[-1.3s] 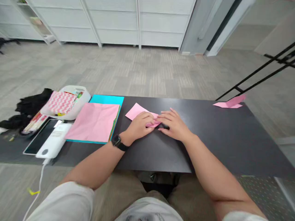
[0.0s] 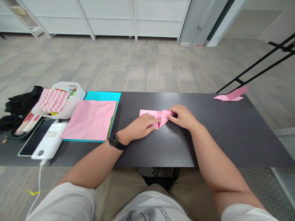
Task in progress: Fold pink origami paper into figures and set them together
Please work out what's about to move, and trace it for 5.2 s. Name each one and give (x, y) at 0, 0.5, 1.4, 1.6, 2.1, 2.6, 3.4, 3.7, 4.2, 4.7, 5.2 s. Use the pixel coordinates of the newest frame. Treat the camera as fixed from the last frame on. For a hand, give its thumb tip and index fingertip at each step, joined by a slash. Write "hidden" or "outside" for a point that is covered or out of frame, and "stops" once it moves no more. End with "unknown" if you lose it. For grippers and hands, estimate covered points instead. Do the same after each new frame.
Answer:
left hand: (156, 127)/(162, 124) (157, 129)/(160, 129) (158, 125)/(161, 120) (158, 126)/(160, 121) (156, 124)/(159, 119) stops
right hand: (167, 117)/(167, 116) (166, 116)/(166, 113) (164, 115)/(163, 113) (164, 115)/(163, 113) (163, 114)/(161, 110) (159, 122)/(161, 107) (170, 110)/(179, 99) (175, 107)/(181, 98) (158, 123)/(162, 106) (165, 115)/(170, 102) (171, 109)/(178, 98)

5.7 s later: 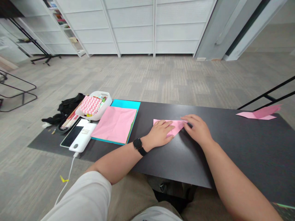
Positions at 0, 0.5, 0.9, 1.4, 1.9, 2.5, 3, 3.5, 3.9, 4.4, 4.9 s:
pink origami paper, partly folded: (169, 127) (176, 125) (177, 126) (176, 126) (171, 122) (169, 114) (174, 122) (173, 124) (170, 122) (171, 124) (170, 124)
left hand: (173, 136)/(175, 129) (173, 137)/(174, 128) (173, 139)/(176, 130) (172, 137)/(174, 128) (171, 129)/(172, 125) (164, 117)/(160, 116) (163, 120)/(159, 115) (168, 132)/(170, 129) (169, 131)/(169, 131) (168, 133)/(169, 133) (169, 133)/(173, 126)
right hand: (184, 122)/(179, 119) (183, 125)/(179, 126) (186, 124)/(181, 124) (185, 126)/(179, 123) (179, 127)/(176, 126) (198, 117)/(196, 106) (183, 122)/(183, 121) (183, 123)/(184, 115) (181, 129)/(176, 128) (181, 127)/(180, 128) (180, 125)/(178, 120)

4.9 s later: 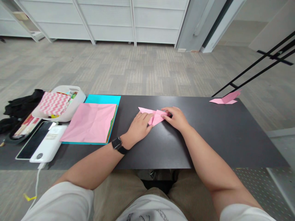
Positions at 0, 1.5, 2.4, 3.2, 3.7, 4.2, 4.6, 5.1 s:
left hand: (152, 125)/(155, 118) (154, 125)/(157, 117) (154, 125)/(157, 118) (154, 125)/(160, 119) (155, 126)/(159, 124) (153, 131)/(156, 129) stops
right hand: (162, 116)/(161, 111) (162, 116)/(163, 105) (165, 114)/(173, 103) (163, 116)/(168, 105) (163, 116)/(168, 105) (163, 116)/(168, 105) (156, 123)/(159, 106) (164, 115)/(173, 103)

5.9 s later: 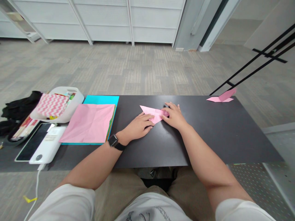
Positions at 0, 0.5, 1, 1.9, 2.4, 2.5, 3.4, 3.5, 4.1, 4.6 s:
pink origami paper, partly folded: (153, 114) (156, 105) (151, 105) (155, 111) (157, 115) (157, 117) (158, 113) (154, 115) (156, 124) (151, 117)
left hand: (151, 127)/(154, 128) (151, 120)/(145, 105) (146, 112)/(146, 114) (149, 114)/(149, 116) (149, 116)/(150, 116) (148, 116)/(150, 116) (154, 122)/(147, 103) (149, 115)/(144, 101) (149, 113)/(152, 110) (143, 109)/(145, 107)
right hand: (161, 116)/(160, 112) (166, 108)/(167, 110) (163, 111)/(163, 111) (164, 113)/(164, 109) (164, 115)/(162, 109) (163, 117)/(160, 112) (162, 114)/(160, 116) (161, 115)/(155, 114) (157, 115)/(151, 113) (165, 110)/(160, 103)

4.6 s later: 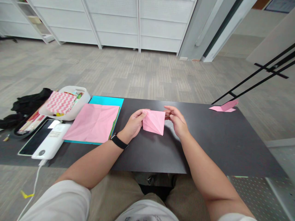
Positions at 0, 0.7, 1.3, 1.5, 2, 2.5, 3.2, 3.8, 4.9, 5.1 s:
pink origami paper, partly folded: (154, 122) (151, 129) (158, 130) (158, 130) (157, 130) (157, 130) (158, 130) (159, 130) (158, 129) (157, 127)
left hand: (147, 113)/(149, 111) (150, 117)/(149, 114) (153, 125)/(152, 117) (152, 125)/(155, 117) (151, 126)/(157, 118) (146, 128)/(153, 124) (156, 127)/(159, 119) (155, 129)/(159, 120) (154, 127)/(158, 120) (153, 124)/(156, 120)
right hand: (168, 116)/(163, 108) (159, 122)/(158, 119) (162, 119)/(160, 117) (158, 124)/(156, 119) (158, 124)/(157, 120) (158, 124)/(157, 119) (158, 124)/(157, 121) (161, 125)/(158, 122) (162, 122)/(158, 121) (164, 126)/(158, 126)

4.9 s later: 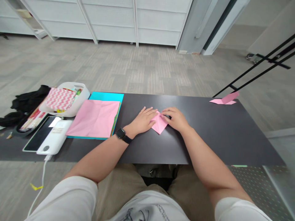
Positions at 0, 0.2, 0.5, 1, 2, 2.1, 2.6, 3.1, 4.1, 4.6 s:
pink origami paper, partly folded: (159, 123) (158, 121) (158, 119) (157, 115) (160, 118) (160, 118) (160, 119) (158, 119) stops
left hand: (155, 121)/(159, 114) (154, 118)/(157, 114) (157, 123)/(159, 120) (153, 120)/(158, 120) (155, 126)/(158, 128) (156, 126)/(158, 128) (158, 124)/(161, 124) (157, 122)/(160, 121) (156, 121)/(158, 119) (155, 121)/(158, 119)
right hand: (163, 115)/(159, 115) (165, 119)/(159, 119) (169, 119)/(159, 116) (169, 116)/(162, 113) (166, 117)/(164, 117) (166, 117)/(164, 116) (164, 116)/(163, 114) (161, 115)/(160, 115) (160, 117)/(160, 114) (159, 126)/(159, 114)

